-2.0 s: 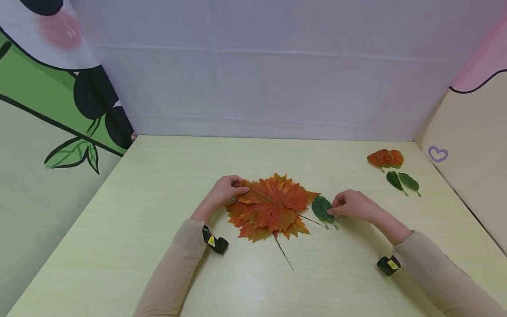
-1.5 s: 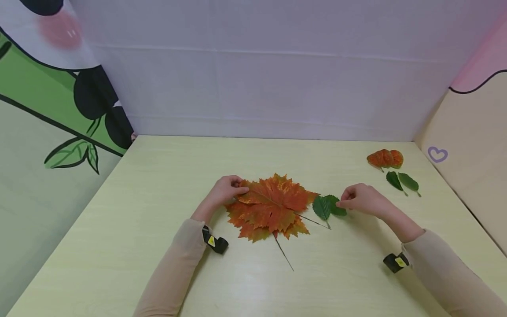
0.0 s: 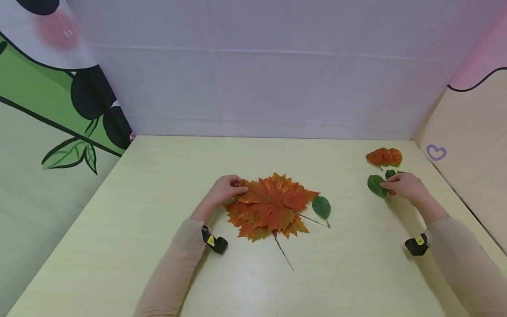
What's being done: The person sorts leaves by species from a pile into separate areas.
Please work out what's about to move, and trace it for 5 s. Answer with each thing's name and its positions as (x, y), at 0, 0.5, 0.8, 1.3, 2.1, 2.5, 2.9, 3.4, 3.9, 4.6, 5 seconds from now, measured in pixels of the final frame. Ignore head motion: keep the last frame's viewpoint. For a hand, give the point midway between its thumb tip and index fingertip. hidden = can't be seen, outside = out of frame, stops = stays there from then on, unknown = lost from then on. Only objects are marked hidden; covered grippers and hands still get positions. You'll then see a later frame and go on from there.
small green leaf: (321, 207) (321, 207) (321, 207) (321, 207) (321, 207) (321, 207) (327, 206) (328, 205) (340, 195) (367, 182) (369, 181)
right hand: (375, 185) (379, 185) (381, 186) (378, 181) (332, 196) (322, 204) (325, 204) (325, 205) (335, 196) (365, 181) (368, 182)

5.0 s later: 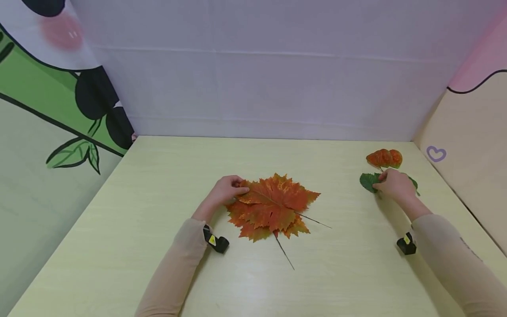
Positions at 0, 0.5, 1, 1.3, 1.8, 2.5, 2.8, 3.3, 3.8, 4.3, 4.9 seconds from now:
large orange maple leaf: (275, 200) (275, 200) (274, 198) (271, 195) (262, 186) (238, 176) (233, 176) (211, 181) (198, 179) (192, 174) (187, 169)
large orange maple leaf: (295, 226) (295, 226) (295, 226) (295, 226) (295, 226) (295, 226) (295, 226) (286, 201) (288, 198) stops
left hand: (240, 188) (239, 188) (238, 187) (236, 180) (227, 171) (204, 157) (200, 155) (192, 150) (187, 149) unknown
right hand: (369, 183) (348, 183) (315, 190) (303, 189) (295, 193) (292, 196) (293, 197) (296, 191) (296, 185) (298, 187) (296, 189)

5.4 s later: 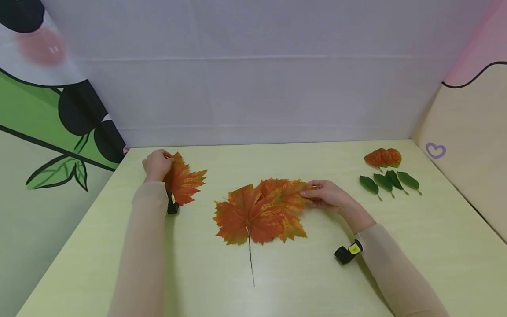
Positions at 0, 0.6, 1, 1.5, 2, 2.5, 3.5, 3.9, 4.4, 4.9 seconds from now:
large orange maple leaf: (181, 180) (180, 183) (171, 184) stops
large orange maple leaf: (249, 214) (249, 214) (249, 214) (249, 214) (248, 224) (240, 217) (228, 185) (227, 183) (224, 185) (227, 188)
large orange maple leaf: (284, 204) (284, 201) (285, 204) (283, 205) (282, 204) (281, 205) (286, 205) (292, 202) (311, 200) (308, 188)
left hand: (166, 158) (172, 162) (191, 173) (221, 192) (231, 199) (229, 188) (215, 159) (210, 160) (209, 163) (211, 168)
right hand: (295, 192) (297, 191) (297, 188) (298, 191) (297, 192) (297, 193) (302, 189) (309, 186) (322, 178) (312, 156)

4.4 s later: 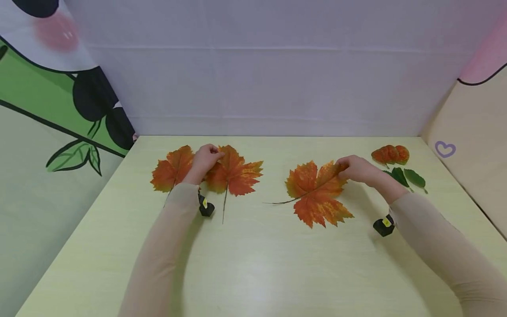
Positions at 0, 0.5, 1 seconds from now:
large orange maple leaf: (318, 191) (314, 179) (304, 169)
right hand: (327, 172) (318, 149) (303, 138)

